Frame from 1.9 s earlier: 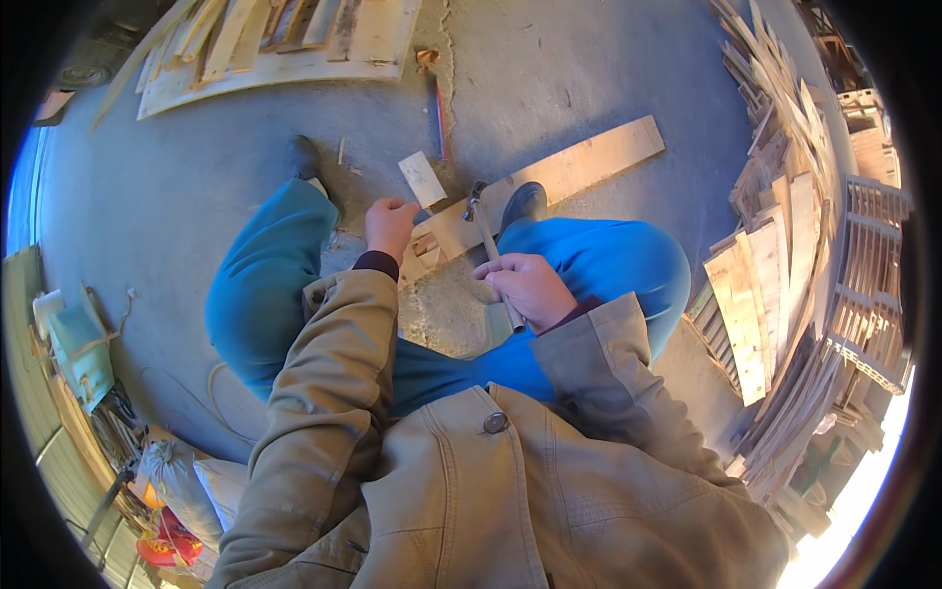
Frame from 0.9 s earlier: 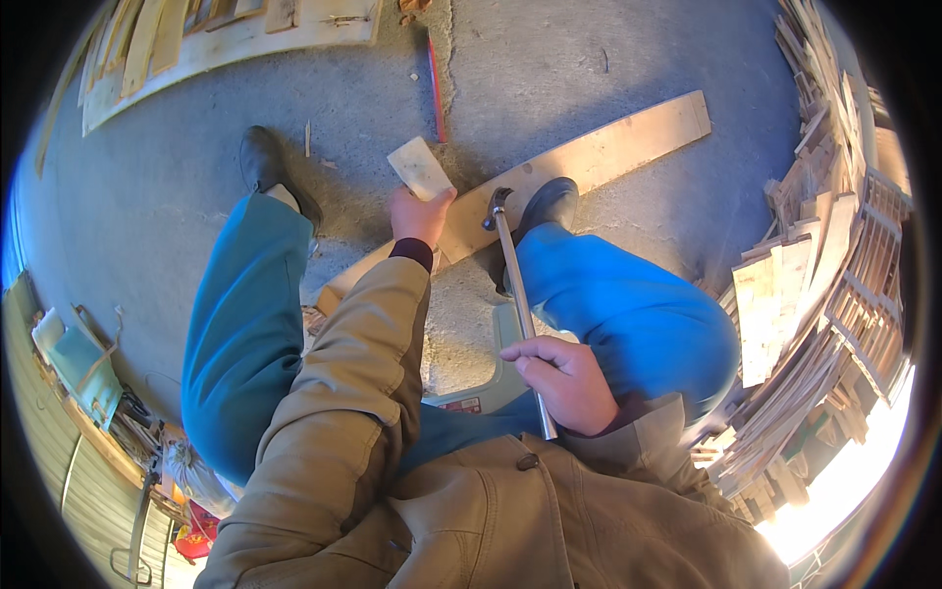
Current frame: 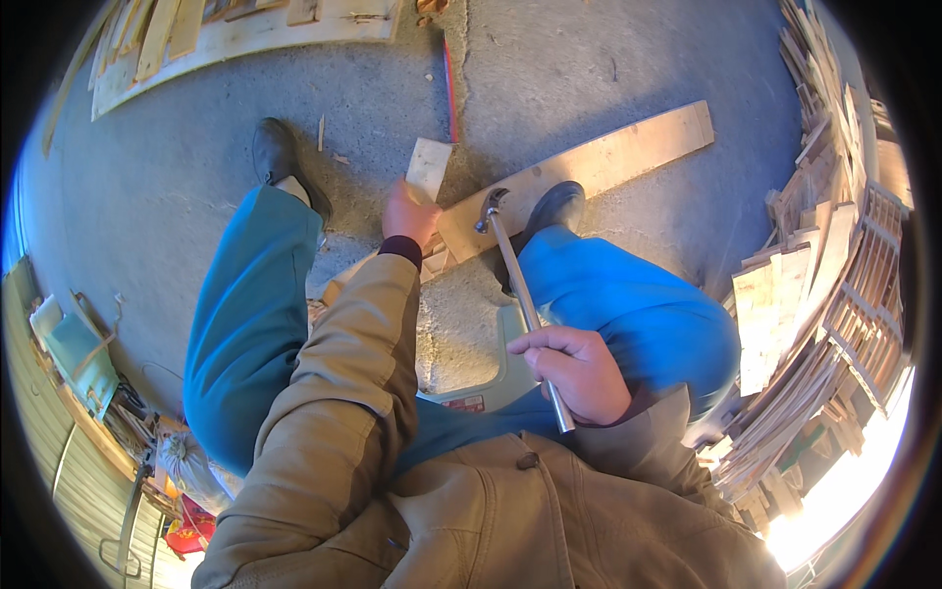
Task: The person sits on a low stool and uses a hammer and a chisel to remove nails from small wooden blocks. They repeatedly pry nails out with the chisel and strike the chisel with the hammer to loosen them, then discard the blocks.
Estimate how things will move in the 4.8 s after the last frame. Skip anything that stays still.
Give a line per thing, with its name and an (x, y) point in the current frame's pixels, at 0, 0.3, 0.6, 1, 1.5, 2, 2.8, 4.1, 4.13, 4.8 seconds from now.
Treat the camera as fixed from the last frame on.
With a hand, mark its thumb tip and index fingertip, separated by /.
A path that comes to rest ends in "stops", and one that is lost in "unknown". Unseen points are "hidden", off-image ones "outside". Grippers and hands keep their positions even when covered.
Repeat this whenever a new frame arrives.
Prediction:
claw hammer with metal handle: (520, 289) (502, 278) (481, 252) (468, 188) (450, 155) (423, 150) (390, 125) (370, 152) (374, 152) (476, 207)
small pale wooden block: (427, 171) (423, 174) (425, 175) (423, 173) (420, 171) (426, 175) (423, 175) (426, 175) (427, 174) (367, 356)
left hand: (436, 207)/(412, 184) (421, 209)/(394, 178) (399, 200)/(389, 198) (417, 197)/(399, 181) (434, 205)/(408, 180) (427, 202)/(412, 197) (408, 194)/(420, 194) (413, 194)/(422, 192) (414, 194)/(423, 192) (338, 167)/(348, 156)
right hand: (532, 357)/(514, 351) (528, 322)/(506, 321) (498, 266)/(478, 271) (488, 156)/(465, 178) (469, 86)/(465, 97) (427, 33)/(447, 82) (352, 21)/(388, 57) (350, 67)/(372, 104) (354, 67)/(374, 103) (520, 102)/(508, 144)

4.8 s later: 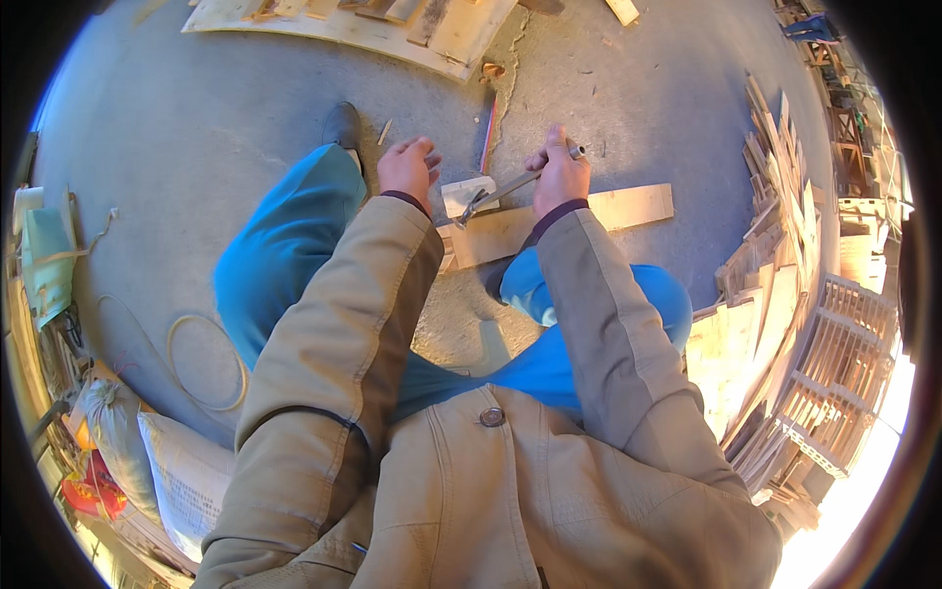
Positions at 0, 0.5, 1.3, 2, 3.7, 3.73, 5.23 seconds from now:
claw hammer with metal handle: (515, 184) (533, 200) (531, 206) (532, 202) (521, 197) (523, 196) (481, 187)
left hand: (422, 139)/(425, 139) (359, 141)/(371, 131) (355, 163)/(367, 153) (377, 400)/(394, 374) (413, 315)/(423, 286) (415, 313)/(425, 284) (450, 340)/(453, 312)
right hand: (558, 125)/(545, 148) (607, 154)/(579, 166) (610, 166)/(587, 174) (595, 158)/(576, 178) (575, 149)/(569, 157) (576, 148)/(569, 157) (469, 176)/(468, 176)

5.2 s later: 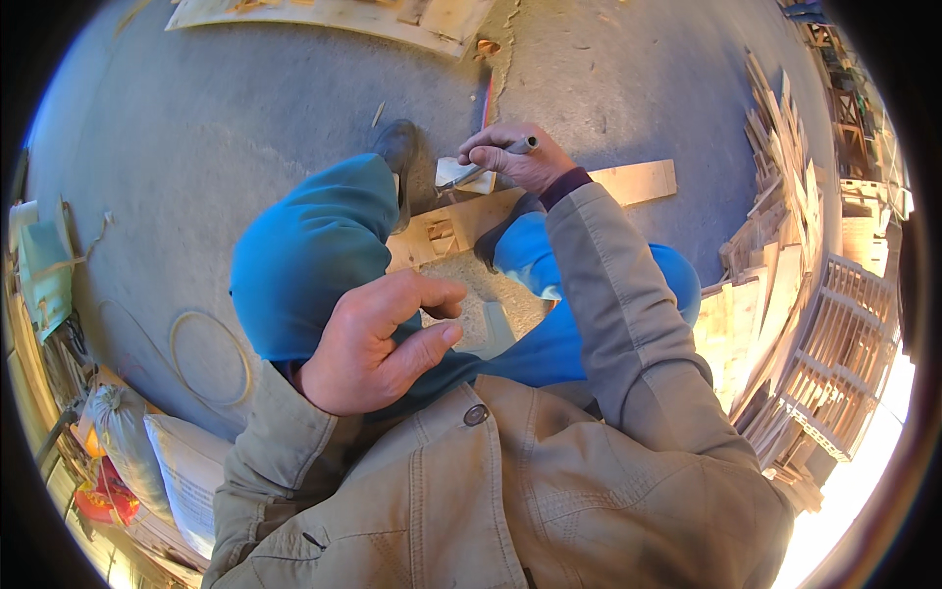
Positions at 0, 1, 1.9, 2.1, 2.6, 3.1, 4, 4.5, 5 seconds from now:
claw hammer with metal handle: (480, 166) (573, 134) (598, 120) (612, 135) (631, 150) (651, 184) (617, 126) (616, 62) outside
small pale wooden block: (465, 175) (507, 161) (487, 157) (458, 151) (466, 147) (477, 152) (503, 185) (534, 150) (640, 13)
left hand: (452, 330)/(455, 300) (437, 299)/(435, 266) (469, 203)/(418, 181) (485, 188)/(449, 180) (472, 174)/(469, 163) (467, 167)/(474, 170) (485, 176)/(487, 190) (471, 162)/(468, 163) (479, 171)/(483, 171)
right hand: (467, 155)/(466, 155) (643, 88)/(618, 100) (711, 77)/(677, 95) (754, 101)/(707, 116) (780, 124)/(726, 144) (791, 226)/(723, 230) (726, 41)/(676, 57) outside/(676, 10) unknown

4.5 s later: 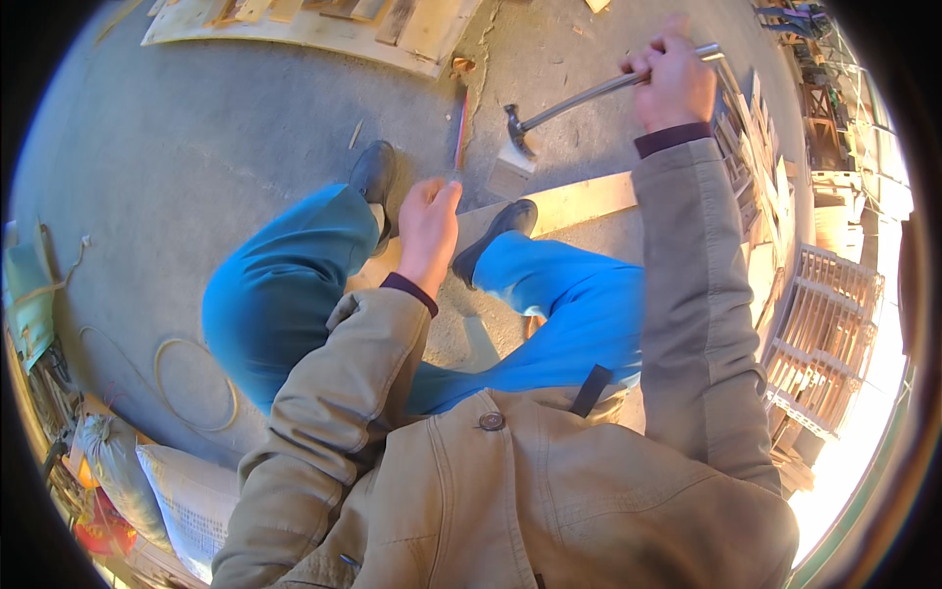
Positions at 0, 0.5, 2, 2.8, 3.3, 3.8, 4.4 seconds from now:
claw hammer with metal handle: (596, 91) (735, 25) (591, 127) (600, 120) (587, 139) (580, 162) (568, 168)
small pale wooden block: (511, 171) (619, 31) (550, 148) (555, 144) (528, 127) (530, 133) (536, 134)
left hand: (453, 189)/(448, 188) (461, 198)/(464, 197) (495, 206)/(505, 208) (497, 209)/(507, 215) (499, 213)/(510, 217) (520, 219)/(527, 222) (525, 223)/(529, 225)
right hand: (670, 23)/(658, 40) (823, 69)/(803, 69) (634, 105)/(615, 109) (656, 100)/(640, 106) (658, 148)/(643, 151) (641, 190)/(633, 191) (590, 209)/(591, 206)

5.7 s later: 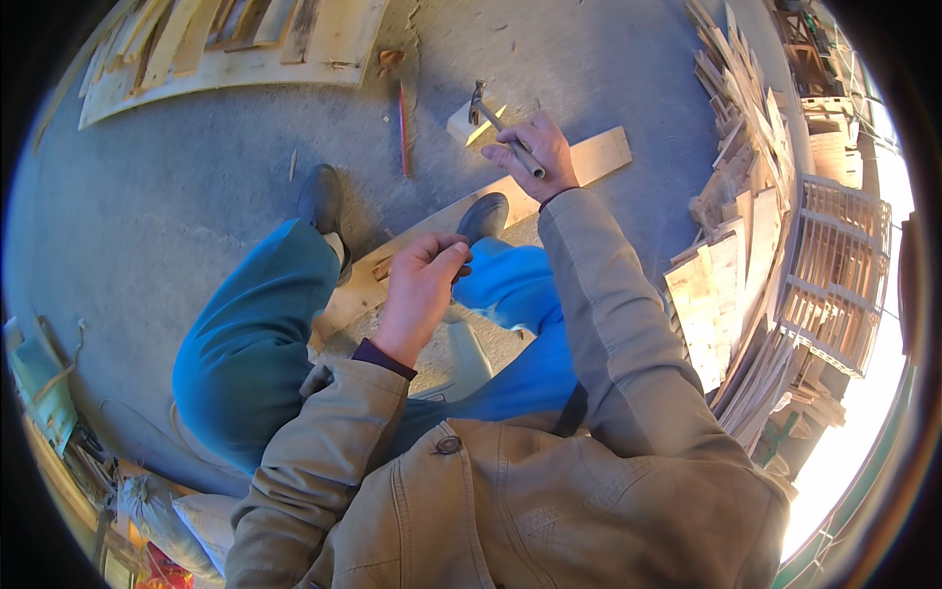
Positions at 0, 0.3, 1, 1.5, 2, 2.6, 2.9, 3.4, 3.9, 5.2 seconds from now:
claw hammer with metal handle: (503, 131) (498, 136) (529, 113) (566, 83) (752, 13) (547, 96) (554, 102) (516, 136) (517, 145) (484, 158)
small pale wooden block: (477, 119) (476, 119) (479, 148) (485, 142) outside (472, 126) (471, 126) (472, 126) (472, 129) (460, 140)
right hand: (488, 149)/(505, 138) (472, 147)/(495, 154) (542, 76)/(534, 98) (625, 32)/(608, 47) (836, 59)/(821, 70) (583, 55)/(573, 67) (594, 67)/(583, 80) (525, 124)/(520, 136) (515, 144)/(513, 142) (458, 159)/(478, 164)

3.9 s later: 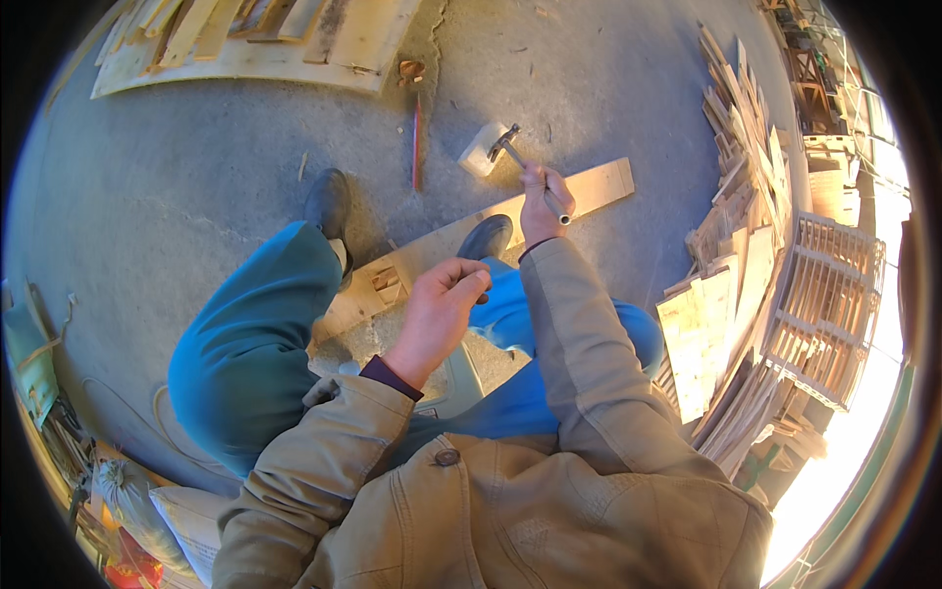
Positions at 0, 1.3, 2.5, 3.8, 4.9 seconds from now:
claw hammer with metal handle: (530, 171) (499, 181) (548, 158) (538, 152) (489, 134)
small pale wooden block: (487, 150) (476, 160) (451, 173) (442, 150) (434, 150)
right hand: (528, 169)/(526, 167) (473, 180)/(492, 186) (607, 113)/(588, 143) (586, 124)/(573, 143) (498, 93)/(494, 116)

